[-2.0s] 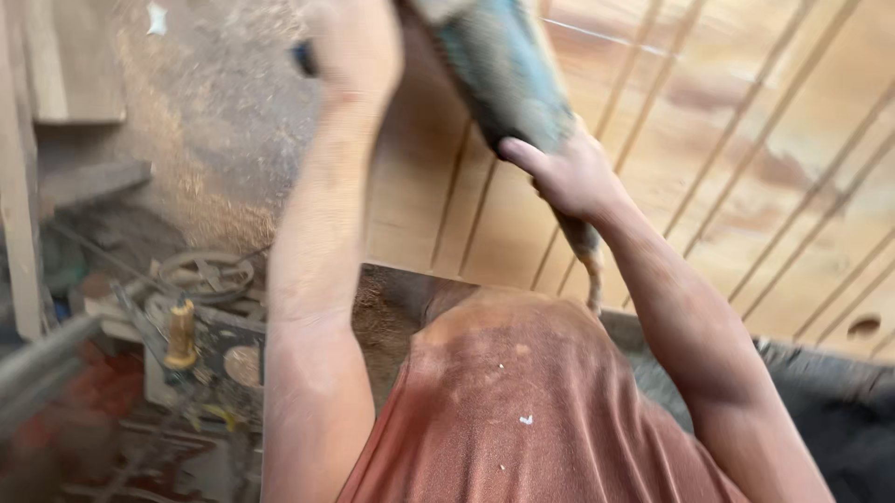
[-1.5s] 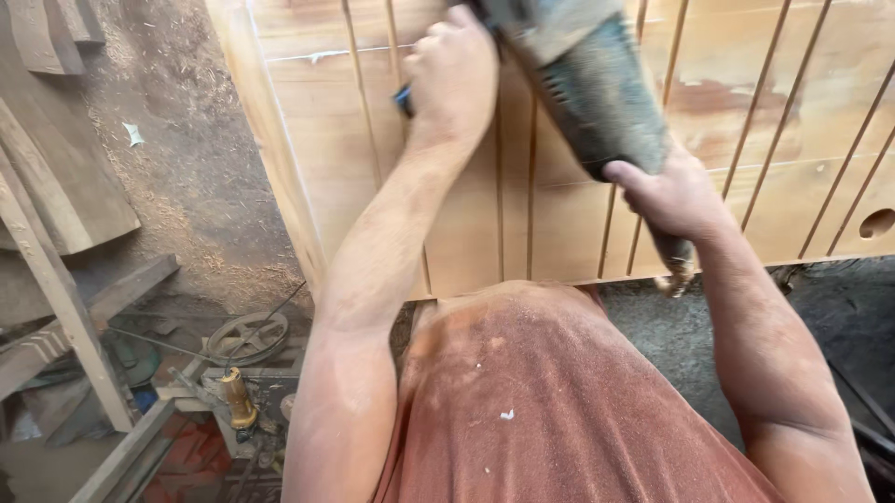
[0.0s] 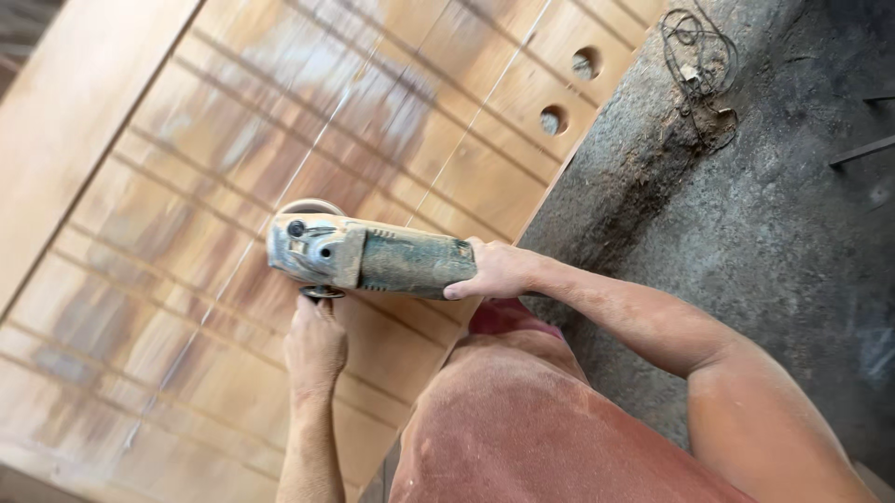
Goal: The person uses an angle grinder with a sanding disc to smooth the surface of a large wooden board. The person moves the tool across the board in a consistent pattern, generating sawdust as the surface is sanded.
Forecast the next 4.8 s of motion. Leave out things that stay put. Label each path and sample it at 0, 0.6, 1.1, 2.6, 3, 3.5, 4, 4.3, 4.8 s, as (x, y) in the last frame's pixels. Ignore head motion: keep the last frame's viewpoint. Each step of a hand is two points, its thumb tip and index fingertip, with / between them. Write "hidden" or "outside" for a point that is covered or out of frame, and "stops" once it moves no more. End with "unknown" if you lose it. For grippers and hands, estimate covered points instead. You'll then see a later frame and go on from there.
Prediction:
dusty blue-green angle grinder: (371, 257) (385, 188) (360, 262) (466, 201) (372, 310) (472, 179) (504, 134) (477, 181) (401, 266)
left hand: (325, 296)/(319, 296) (340, 224)/(321, 222) (323, 307)/(308, 304) (398, 242)/(397, 243) (343, 359)/(327, 361) (404, 232)/(405, 234) (436, 179)/(435, 185) (419, 219)/(419, 226) (369, 319)/(358, 322)
right hand: (449, 294)/(470, 246) (455, 248)/(479, 221) (441, 295)/(450, 236) (520, 239)/(519, 203) (450, 320)/(434, 265) (549, 198)/(545, 163) (575, 161)/(569, 135) (551, 206)/(548, 181) (477, 280)/(464, 226)

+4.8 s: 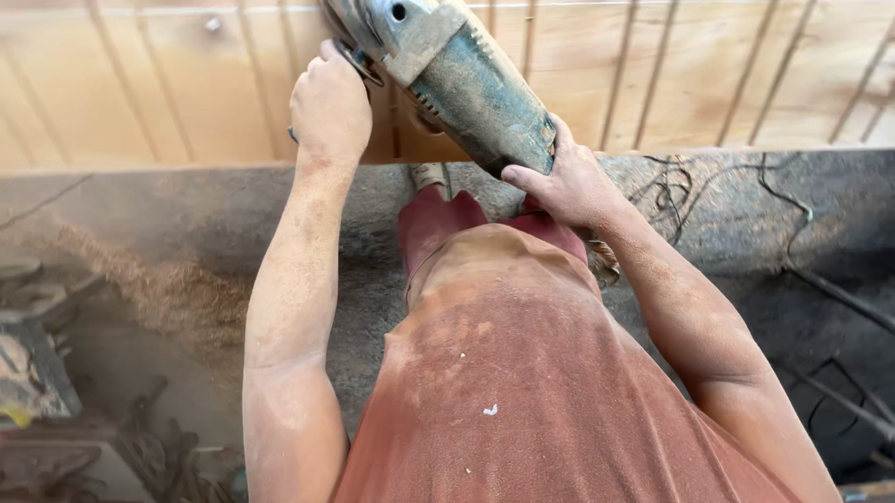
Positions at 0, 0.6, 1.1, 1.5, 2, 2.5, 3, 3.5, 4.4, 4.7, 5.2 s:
dusty blue-green angle grinder: (454, 70) (712, 100) (783, 88) (569, 104) (663, 121) (791, 132) (637, 104) (689, 148) (673, 209) (630, 175) (667, 195)
left hand: (347, 76)/(333, 62) (605, 57)/(600, 61) (696, 12)/(689, 16) (490, 88)/(479, 72) (573, 108)/(552, 98) (728, 86)/(701, 66) (565, 79)/(569, 63) (635, 84)/(634, 76) (632, 158)/(622, 153) (588, 157)/(583, 150) (634, 159)/(613, 147)
right hand: (512, 178)/(552, 117) (726, 202)/(747, 177) (751, 195)/(751, 184) (595, 207)/(637, 156) (678, 221)/(715, 173) (762, 235)/(776, 216) (651, 223)/(696, 181) (662, 244)/(684, 231) (635, 299)/(662, 280) (628, 285)/(670, 257) (652, 289)/(678, 269)

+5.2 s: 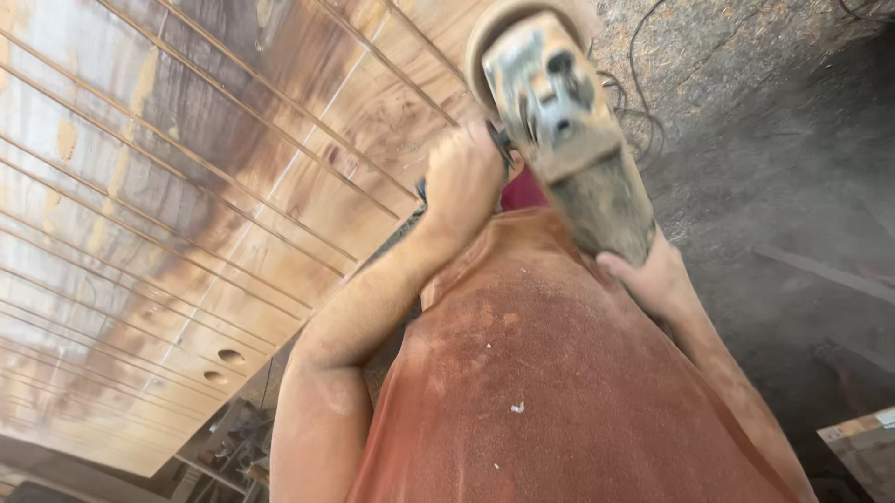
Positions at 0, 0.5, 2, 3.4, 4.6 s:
dusty blue-green angle grinder: (573, 154) (599, 161) (361, 218) (433, 203) (541, 159)
left hand: (504, 137)/(478, 133) (512, 158)/(505, 159) (305, 245)/(299, 248) (374, 244)/(363, 242) (445, 178)/(433, 163)
right hand: (601, 257)/(639, 219) (621, 261)/(654, 215) (441, 270)/(452, 184) (528, 255)/(549, 173) (612, 251)/(654, 169)

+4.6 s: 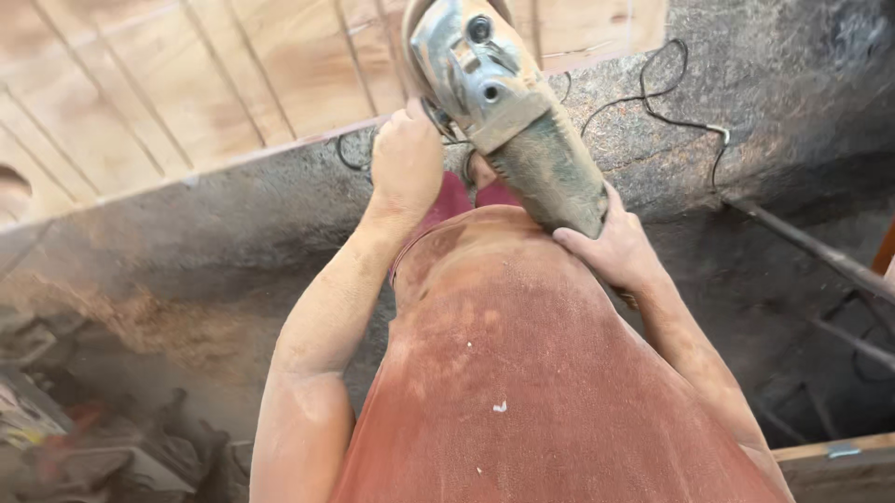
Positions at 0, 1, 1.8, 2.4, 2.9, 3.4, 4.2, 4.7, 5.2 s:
dusty blue-green angle grinder: (517, 133) (563, 125) (587, 74) (570, 123) (563, 125) (496, 107) (344, 76) (211, 80) (181, 44)
left hand: (421, 124)/(414, 105) (480, 103)/(475, 97) (491, 19)/(483, 15) (486, 87)/(484, 83) (475, 107)/(471, 103) (390, 98)/(384, 97) (297, 94)/(281, 88) (168, 114)/(163, 117) (162, 61)/(159, 63)
right hand: (557, 231)/(600, 171) (581, 228)/(621, 190) (585, 179)/(625, 157) (573, 223)/(618, 189) (583, 222)/(609, 189) (532, 203)/(554, 177) (428, 192)/(437, 137) (315, 167)/(330, 119) (265, 134)/(282, 99)

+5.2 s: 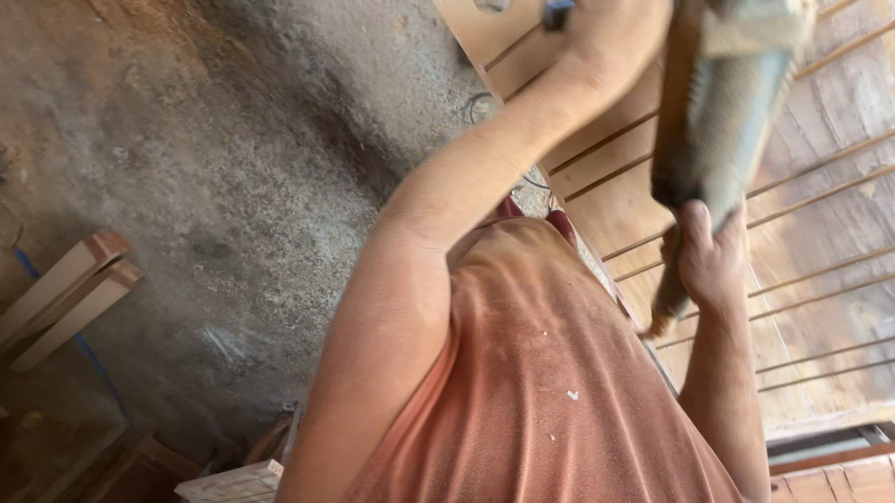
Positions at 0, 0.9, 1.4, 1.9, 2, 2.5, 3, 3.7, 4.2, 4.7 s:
dusty blue-green angle grinder: (724, 70) (786, 264) (716, 175) (660, 61) (684, 100) (773, 229) (777, 287) (663, 22) (658, 109) (624, 63)
left hand: (648, 8)/(644, 6) (787, 189)/(785, 179) (684, 81)/(688, 59) outside outside (727, 131)/(730, 122) (800, 205)/(810, 189) outside (567, 24)/outside outside
right hand: (697, 199)/(709, 185) (717, 338)/(701, 332) (657, 279)/(655, 265) (632, 184)/(670, 156) (648, 215)/(690, 187) (715, 318)/(718, 311) (699, 355)/(681, 345) (626, 168)/(641, 168) (626, 223)/(644, 217) (602, 179)/(647, 161)

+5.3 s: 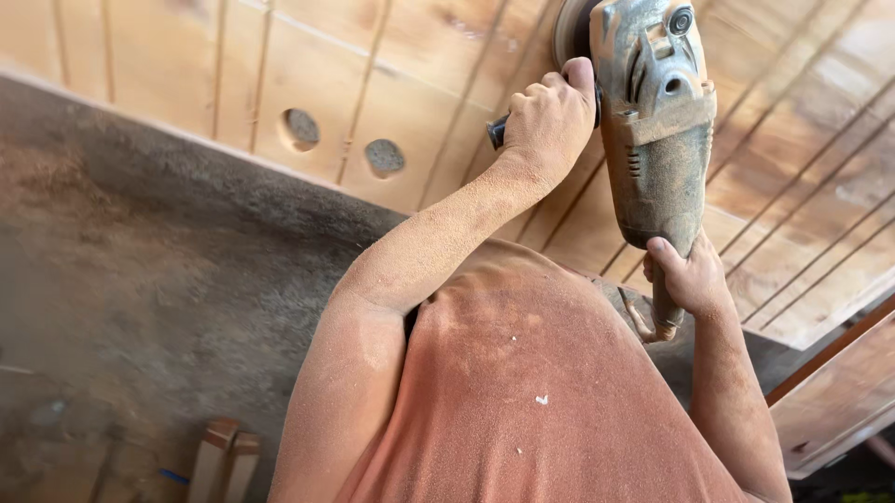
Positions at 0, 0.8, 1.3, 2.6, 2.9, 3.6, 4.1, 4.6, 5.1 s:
dusty blue-green angle grinder: (660, 142) (661, 178) (485, 65) (618, 158) (581, 122) (731, 201) (674, 198) (620, 173) (704, 233)
left hand: (569, 87)/(563, 74) (607, 111)/(603, 96) (373, 24)/(369, 14) (533, 92)/(540, 64) (489, 68)/(489, 17) (679, 128)/(679, 121) (618, 161)/(617, 129) (565, 144)/(548, 117) (675, 197)/(652, 176)
right hand: (656, 239)/(662, 235) (623, 273)/(619, 267) (513, 175)/(562, 119) (615, 250)/(645, 221) (597, 227)/(642, 191) (702, 276)/(698, 268) (644, 281)/(645, 264) (612, 269)/(642, 240) (680, 304)/(695, 282)

